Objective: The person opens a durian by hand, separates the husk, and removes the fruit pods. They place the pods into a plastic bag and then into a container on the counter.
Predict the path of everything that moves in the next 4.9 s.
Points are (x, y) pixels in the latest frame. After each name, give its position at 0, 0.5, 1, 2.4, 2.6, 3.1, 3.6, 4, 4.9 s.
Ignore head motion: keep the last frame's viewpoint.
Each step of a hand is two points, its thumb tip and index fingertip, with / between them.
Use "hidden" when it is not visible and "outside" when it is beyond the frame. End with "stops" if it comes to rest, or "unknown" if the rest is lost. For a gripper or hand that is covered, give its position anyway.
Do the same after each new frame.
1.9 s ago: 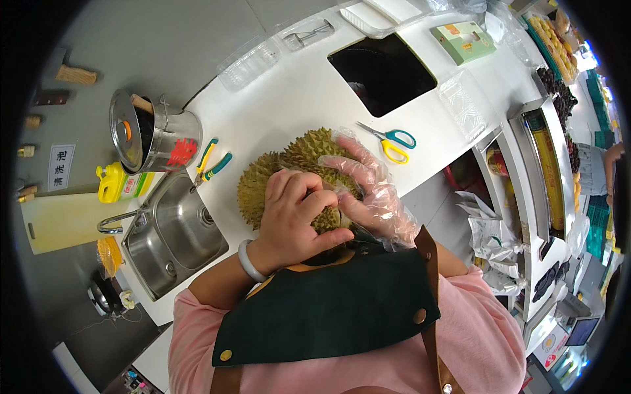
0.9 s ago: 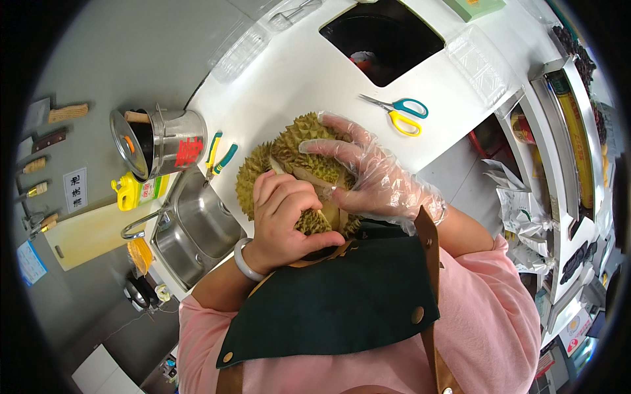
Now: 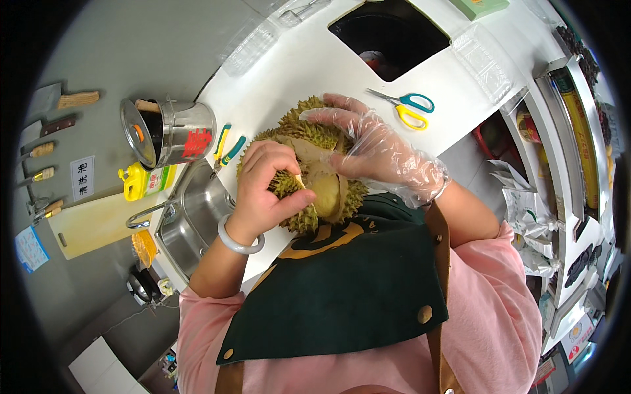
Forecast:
large spiky durian: (317, 163) (317, 170) (315, 172) (327, 163) (334, 161) (341, 156) (347, 145) (343, 137) (338, 128)
durian husk section: (278, 187) (280, 198) (277, 191) (283, 184) (287, 180) (295, 174) (300, 155) (295, 146) (285, 141)
left hand: (313, 191)/(294, 171) (292, 185)/(287, 174) (306, 193)/(291, 169) (306, 163)/(298, 137) (320, 155)/(312, 130) (333, 136)/(325, 109) (340, 106)/(326, 82) (330, 89)/(315, 67) (316, 74)/(302, 59)
right hand: (331, 161)/(311, 117) (332, 153)/(309, 115) (324, 156)/(313, 107) (350, 142)/(343, 100) (365, 142)/(364, 99) (356, 204)/(351, 173) (334, 214)/(327, 187) (328, 200)/(330, 169) (323, 185)/(307, 168)

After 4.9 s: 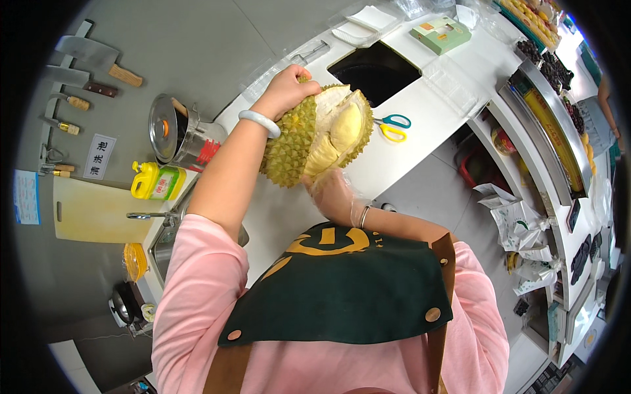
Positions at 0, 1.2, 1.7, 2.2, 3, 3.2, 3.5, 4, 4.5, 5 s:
large spiky durian: (333, 136) (328, 138) (330, 127) (333, 128) (331, 128) (329, 127) (321, 124) (319, 124) (320, 126) (332, 135)
durian husk section: (290, 143) (248, 146) (245, 143) (239, 153) (234, 178) (235, 178) (237, 180) (238, 177) (235, 180) (226, 176)
yellow durian pod: hidden (301, 138) (301, 138) (301, 138) (301, 138) (301, 138) (301, 138) (301, 138) (301, 138) (314, 153)
left hand: (318, 89)/(308, 81) (236, 119)/(232, 108) (250, 108)/(246, 100) (225, 128)/(224, 117) (195, 179)/(193, 162) (192, 178)/(192, 167) (191, 177)/(194, 172) (191, 168)/(194, 167) (195, 187)/(188, 190) (261, 211)/(279, 204)
right hand: (319, 190)/(306, 175) (343, 100)/(347, 94) (299, 182)/(291, 177) (300, 176)/(296, 170) (307, 178)/(291, 167) (309, 173)/(294, 163) (304, 172)/(294, 165) (301, 172)/(291, 166) (303, 184)/(287, 162) (320, 102)/(318, 90)

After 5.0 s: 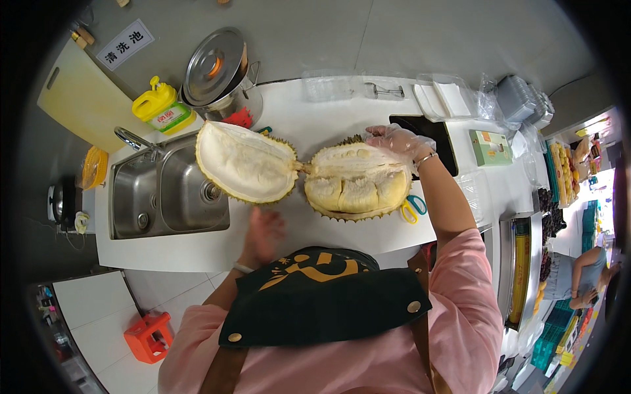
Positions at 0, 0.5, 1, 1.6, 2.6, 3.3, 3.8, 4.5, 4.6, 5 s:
large spiky durian: (358, 179) (353, 195) (342, 214) (342, 227) (341, 225) (340, 225) (345, 226) (385, 229) (386, 231) (403, 211)
yellow durian pod: (342, 194) (333, 207) (319, 222) (298, 247) (328, 209) (327, 211) (316, 233) (324, 220) (322, 222) (318, 218)
left hand: (255, 208)/(272, 208) (287, 199)/(306, 197) (289, 216)/(291, 203) (296, 218)/(291, 203) (300, 214)/(284, 200) (292, 213)/(272, 200) (294, 223)/(299, 212) (284, 221)/(289, 212) (283, 226)/(286, 214) (269, 230)/(282, 223)
right hand: (369, 146)/(370, 131) (367, 161)/(367, 154) (369, 176)/(375, 170) (303, 241)/(286, 207) (323, 179)/(307, 164) (324, 184)/(307, 169) (311, 215)/(294, 196) (421, 153)/(421, 128) (457, 153)/(443, 140) (495, 159)/(492, 160)

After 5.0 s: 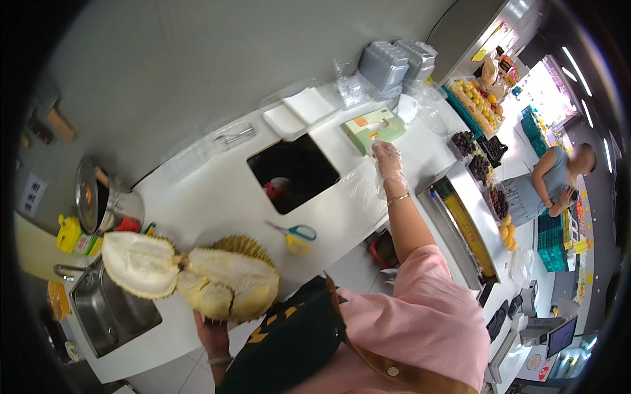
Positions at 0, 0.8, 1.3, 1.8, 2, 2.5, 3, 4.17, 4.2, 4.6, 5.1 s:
clear plastic glove: hidden (382, 130) (383, 111) (320, 127) (323, 144) (336, 150) (272, 139) (251, 204) (246, 209) (187, 285) (159, 321)
left hand: (193, 311)/(202, 300) (102, 352)/(99, 336) (140, 229)/(146, 213) (327, 125)/(328, 131) (340, 130)/(332, 143) (340, 129)/(338, 141) (237, 120)/(243, 134) (225, 203)/(227, 199) (214, 214)/(217, 210) (173, 276)/(176, 286) (162, 357)/(177, 345)
right hand: (374, 142)/(374, 144) (381, 126)/(384, 126) (388, 87)/(387, 91) (349, 127)/(346, 130) (347, 147)/(345, 135) (335, 149)/(335, 132) (396, 116)/(397, 109) (283, 167)/(285, 160) (278, 168)/(283, 161) (194, 295)/(183, 269) (174, 298)/(171, 296)

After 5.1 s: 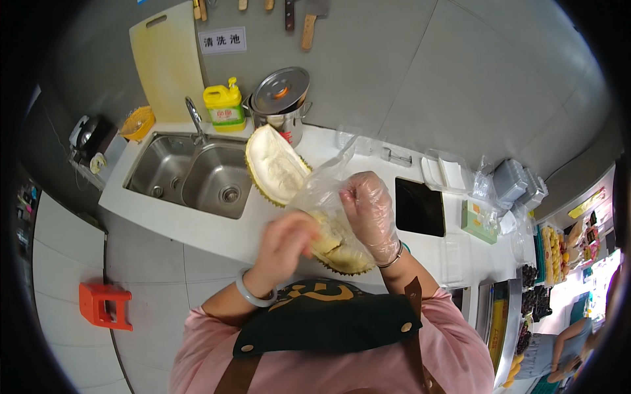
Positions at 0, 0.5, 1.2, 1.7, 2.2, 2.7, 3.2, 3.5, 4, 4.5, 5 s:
large spiky durian: (340, 246) (340, 246) (340, 246) (338, 236) (341, 231) (348, 231) (340, 237) (342, 237) (343, 235) (345, 235) (348, 237)
clear plastic glove: (320, 192) (291, 156) (273, 178) hidden hidden hidden hidden hidden hidden hidden hidden
teal and yellow scissors: (397, 245) (397, 245) (397, 245) (397, 245) (397, 245) (397, 245) (394, 243) (404, 239) (344, 188) (338, 193) (345, 188)
yellow durian pod: (323, 234) (323, 234) (323, 234) (315, 228) (309, 221) (316, 217) (313, 229) (316, 232) (319, 231) (320, 230) (325, 230)
left hand: (301, 211)/(311, 219) (251, 149)/(290, 130) (257, 139)/(276, 126) (296, 239)/(296, 235) (294, 231)/(311, 223) (302, 231)/(307, 226) (295, 226)/(310, 223) (297, 230)/(310, 226) (300, 229)/(311, 225) (302, 225)/(312, 223) (309, 225)/(313, 225)
right hand: (342, 193)/(347, 188) (307, 204)/(302, 197) (273, 251)/(270, 242) (323, 219)/(332, 196) (299, 232)/(305, 202) (309, 222)/(314, 191) (396, 251)/(398, 244) (405, 249)/(404, 240) (350, 200)/(342, 183) (345, 198)/(344, 190) (354, 189)/(356, 183)

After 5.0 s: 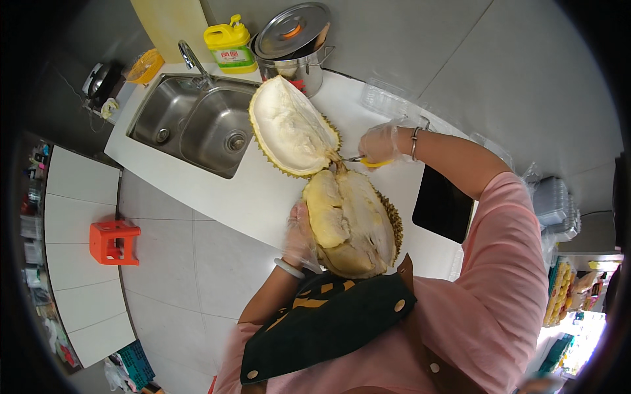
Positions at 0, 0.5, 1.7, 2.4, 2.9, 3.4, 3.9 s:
large spiky durian: (351, 223) (349, 222) (331, 214) (359, 218) (356, 212) (331, 206) (335, 205)
teal and yellow scissors: (363, 160) (360, 158) (387, 177) stops
yellow durian pod: (325, 209) (325, 207) (311, 192) (368, 183) (374, 183) (388, 184) (424, 220)
left hand: (305, 203)/(313, 200) (303, 200)/(314, 195) (290, 177)/(299, 176) (361, 162)/(351, 153) (350, 159)/(336, 150) (302, 165)/(301, 160) (295, 158)/(312, 161)
right hand: (372, 166)/(376, 158) (369, 169)/(371, 153) (365, 198)/(375, 182) (378, 174)/(390, 159) (400, 176)/(387, 159) (416, 176)/(392, 157) (459, 214)/(439, 185)

